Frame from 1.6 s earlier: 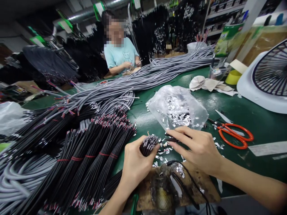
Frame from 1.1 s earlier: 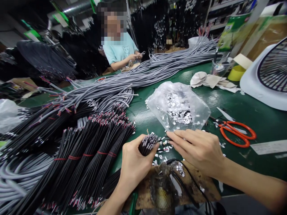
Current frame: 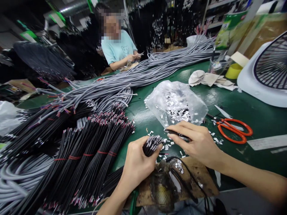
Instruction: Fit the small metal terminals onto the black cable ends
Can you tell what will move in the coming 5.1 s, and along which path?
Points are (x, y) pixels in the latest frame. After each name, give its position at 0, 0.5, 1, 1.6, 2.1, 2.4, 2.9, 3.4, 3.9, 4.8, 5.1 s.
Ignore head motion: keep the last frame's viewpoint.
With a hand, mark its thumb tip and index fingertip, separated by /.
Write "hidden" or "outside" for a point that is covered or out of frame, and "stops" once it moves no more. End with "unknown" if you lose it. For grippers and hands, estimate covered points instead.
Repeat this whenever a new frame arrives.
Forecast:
bundle of black cables: (151, 146) (153, 149) (148, 146) (147, 139) (152, 144) (145, 143) (144, 143) (146, 144) (147, 144) (148, 149) (148, 139)
small dark thread snips: (178, 136) (181, 144) (174, 138) (179, 135) (182, 136) (177, 136) (173, 134) (173, 136) (181, 137) (180, 135) (191, 116)
left hand: (160, 144)/(155, 152) (163, 153)/(160, 155) (160, 147)/(156, 148) (159, 139)/(158, 139) (163, 145)/(158, 149) (156, 141)/(153, 143) (154, 139)/(150, 142) (155, 141)/(152, 143) (157, 141)/(153, 144) (160, 147)/(158, 150) (159, 138)/(154, 144)
right hand: (171, 136)/(166, 131) (174, 148)/(175, 153) (167, 146)/(168, 152) (169, 133)/(166, 133) (168, 136)/(166, 138) (168, 139)/(164, 132) (172, 138)/(168, 131) (171, 139)/(167, 132) (171, 137)/(167, 130) (169, 149)/(170, 151) (181, 118)/(179, 119)

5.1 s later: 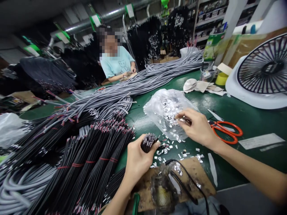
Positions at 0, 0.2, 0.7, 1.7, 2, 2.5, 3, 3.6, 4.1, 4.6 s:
bundle of black cables: (148, 143) (148, 144) (148, 150) (149, 150) (149, 150) (149, 151) (151, 151) (149, 151) (144, 145) (147, 142)
small dark thread snips: (184, 120) (178, 137) (180, 141) (171, 137) (172, 138) (174, 139) (182, 141) (180, 146) (178, 147) (172, 148)
left hand: (157, 142)/(152, 147) (157, 142)/(154, 148) (157, 148)/(157, 147) (158, 147)/(157, 148) (157, 148)/(158, 145) (157, 147)/(156, 146) (159, 148)/(158, 147) (160, 149)/(157, 152) (156, 144)/(150, 146) (157, 143)/(155, 143)
right hand: (176, 122)/(174, 123) (169, 134)/(167, 136) (171, 140)/(162, 139) (172, 141)/(168, 134) (174, 142)/(169, 135) (176, 143)/(169, 135) (175, 145)/(167, 138) (172, 142)/(164, 144) (169, 147)/(167, 151) (165, 147)/(162, 149)

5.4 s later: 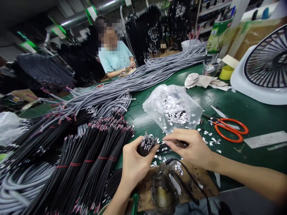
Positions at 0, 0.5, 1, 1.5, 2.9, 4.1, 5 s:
bundle of black cables: (146, 146) (147, 149) (145, 151) (144, 151) (147, 150) (151, 154) (154, 152)
small dark thread snips: (179, 143) (179, 142) (179, 144) (171, 138) (171, 140) (178, 153) (181, 135)
left hand: (157, 145)/(152, 150) (157, 147)/(152, 151) (156, 146)/(151, 159) (154, 144)/(154, 150) (157, 146)/(155, 151) (165, 155)/(157, 162) (165, 151)/(164, 153)
right hand: (169, 141)/(164, 143) (167, 141)/(166, 146) (169, 144)/(161, 138) (170, 140)/(166, 132) (173, 142)/(165, 135) (168, 152)/(163, 150) (172, 145)/(165, 145)

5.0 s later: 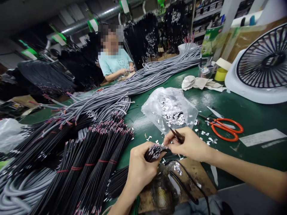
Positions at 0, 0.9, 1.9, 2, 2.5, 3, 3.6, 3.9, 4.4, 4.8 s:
bundle of black cables: (153, 153) (149, 155) (149, 153) (148, 152) (147, 155) (147, 152) (147, 153) (148, 152) (147, 143) (146, 147)
small dark thread snips: (178, 136) (181, 147) (180, 137) (182, 141) (178, 141) (178, 143) (180, 144) (178, 142) (179, 128) (176, 145)
left hand: (163, 152)/(162, 154) (163, 155)/(161, 164) (162, 153)/(160, 156) (161, 152)/(159, 155) (162, 156)/(159, 160) (159, 151)/(157, 154) (160, 153)/(157, 155) (163, 153)/(158, 155) (158, 142)/(156, 144) (157, 146)/(154, 152)
right hand: (169, 146)/(163, 146) (165, 156)/(157, 146) (166, 141)/(159, 139) (168, 145)/(159, 141) (163, 149)/(157, 141) (165, 145)/(157, 136) (166, 147)/(157, 137) (167, 146)/(156, 138) (176, 127)/(168, 124) (168, 149)/(162, 152)

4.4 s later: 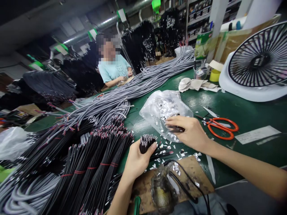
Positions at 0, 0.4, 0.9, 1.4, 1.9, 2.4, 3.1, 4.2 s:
bundle of black cables: (146, 144) (145, 148) (142, 151) (142, 151) (144, 151) (150, 152) (135, 144) (142, 153)
small dark thread snips: (176, 128) (172, 145) (171, 148) (166, 141) (167, 140) (170, 162) (176, 136) (166, 141)
left hand: (156, 143)/(155, 145) (155, 146)/(152, 152) (152, 146)/(150, 158) (152, 146)/(149, 160) (154, 147)/(151, 160) (157, 150)/(150, 161) (149, 142)/(148, 142) (153, 148)/(150, 156)
right hand: (173, 127)/(165, 125) (165, 149)/(160, 152) (163, 148)/(156, 139) (167, 143)/(159, 135) (167, 145)/(158, 140) (167, 148)/(164, 148) (174, 137)/(169, 140) (163, 144)/(158, 136)

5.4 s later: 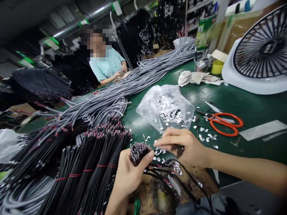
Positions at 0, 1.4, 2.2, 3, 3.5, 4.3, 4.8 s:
bundle of black cables: (139, 154) (144, 153) (145, 150) (144, 154) (138, 155) stops
small dark thread snips: (178, 149) (172, 135) (181, 116) (175, 141) (174, 146) (164, 140) (164, 140)
left hand: (153, 152)/(152, 155) (157, 151)/(153, 159) (155, 147)/(152, 153) (154, 150)/(148, 162) (150, 148)/(147, 151) stops
right hand: (162, 146)/(155, 143) (158, 147)/(159, 147) (168, 124)/(166, 118) (164, 142)/(156, 139) (165, 147)/(155, 144) (165, 142)/(158, 135) (167, 143)/(159, 135)

